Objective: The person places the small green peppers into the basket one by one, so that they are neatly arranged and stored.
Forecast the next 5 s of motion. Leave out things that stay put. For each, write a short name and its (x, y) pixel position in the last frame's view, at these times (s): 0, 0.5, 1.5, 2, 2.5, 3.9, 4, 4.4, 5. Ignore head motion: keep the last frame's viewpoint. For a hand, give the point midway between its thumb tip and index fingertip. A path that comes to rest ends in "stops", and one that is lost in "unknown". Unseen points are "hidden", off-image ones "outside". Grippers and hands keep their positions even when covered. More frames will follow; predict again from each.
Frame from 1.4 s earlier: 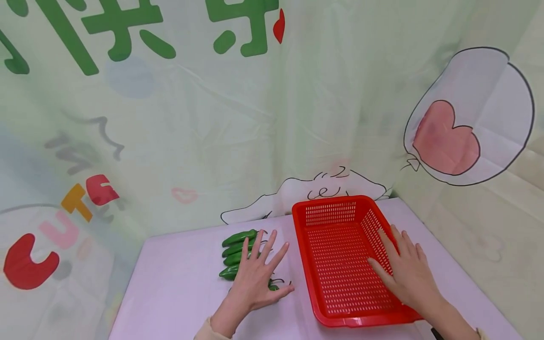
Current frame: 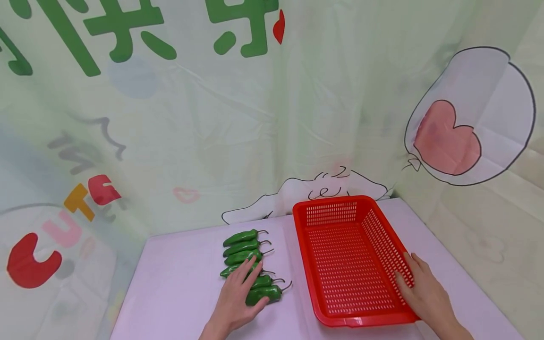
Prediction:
small green pepper: (262, 294) (262, 294) (262, 294) (262, 294) (264, 294) (266, 296) (267, 296) (269, 298) (272, 296)
left hand: (278, 279) (274, 286) (267, 294) (265, 294) (265, 294) (274, 299) (275, 299) (280, 299) (280, 296)
right hand: (414, 262) (426, 268) stops

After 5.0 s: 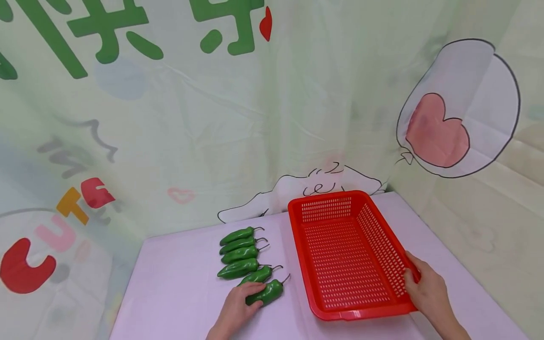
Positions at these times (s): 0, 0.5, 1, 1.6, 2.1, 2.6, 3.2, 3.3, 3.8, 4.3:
small green pepper: (266, 293) (261, 270) (274, 231) (294, 218) (311, 211) (329, 213) (335, 217) (335, 218) (335, 228) (329, 226)
left hand: (277, 292) (272, 269) (287, 233) (306, 218) (322, 212) (340, 213) (347, 216) (347, 216) (345, 225) (341, 223)

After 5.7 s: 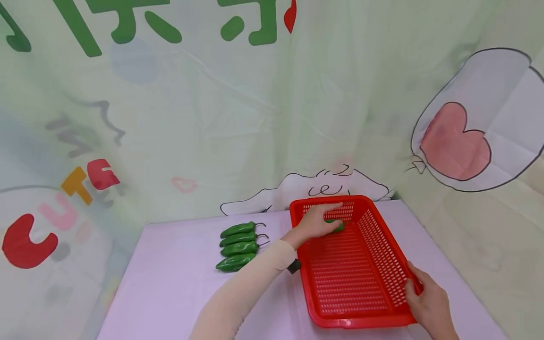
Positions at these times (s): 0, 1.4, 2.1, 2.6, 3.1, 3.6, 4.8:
small green pepper: (254, 277) (254, 277) (255, 273) (256, 274) (256, 276) (260, 266) (303, 217)
left hand: (354, 212) (268, 258) (265, 269) (267, 274) (268, 274) (270, 263) (310, 217)

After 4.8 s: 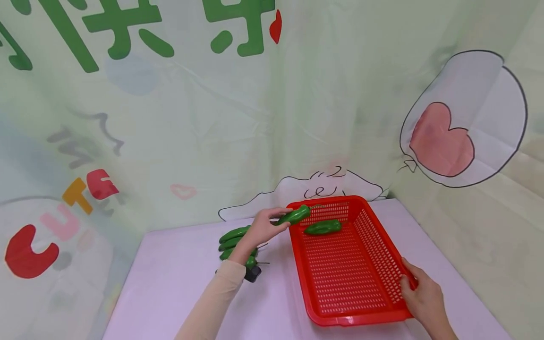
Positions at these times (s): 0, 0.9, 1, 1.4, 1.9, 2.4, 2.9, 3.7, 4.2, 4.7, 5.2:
small green pepper: (294, 216) (338, 222) (339, 222) (341, 222) (335, 228) (330, 234) (329, 235) (322, 236) stops
left hand: (305, 218) (349, 223) (350, 223) (353, 221) (349, 227) (342, 233) (340, 233) (357, 222) (347, 217) (321, 214) (283, 224)

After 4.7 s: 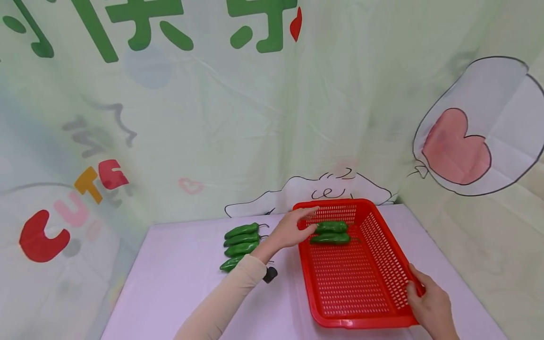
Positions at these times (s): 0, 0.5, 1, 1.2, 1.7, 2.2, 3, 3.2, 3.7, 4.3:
small green pepper: (231, 263) (231, 263) (231, 263) (231, 263) (231, 263) (249, 261) (247, 264) (247, 262) (251, 254) (266, 240)
left hand: (330, 216) (291, 224) (267, 238) (265, 242) (262, 251) (264, 260) (256, 263) (256, 260) (259, 253) (271, 237)

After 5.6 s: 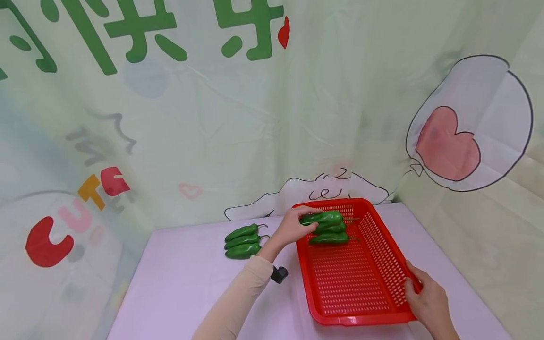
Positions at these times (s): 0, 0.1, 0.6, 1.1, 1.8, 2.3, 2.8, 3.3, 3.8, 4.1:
small green pepper: (324, 219) (329, 218) (345, 227) (352, 235) (348, 247) (344, 249) (342, 248) (342, 250) (336, 250) (336, 250)
left hand: (332, 218) (338, 218) (355, 225) (362, 233) (360, 244) (355, 246) (353, 245) (350, 246) (355, 224) (354, 214)

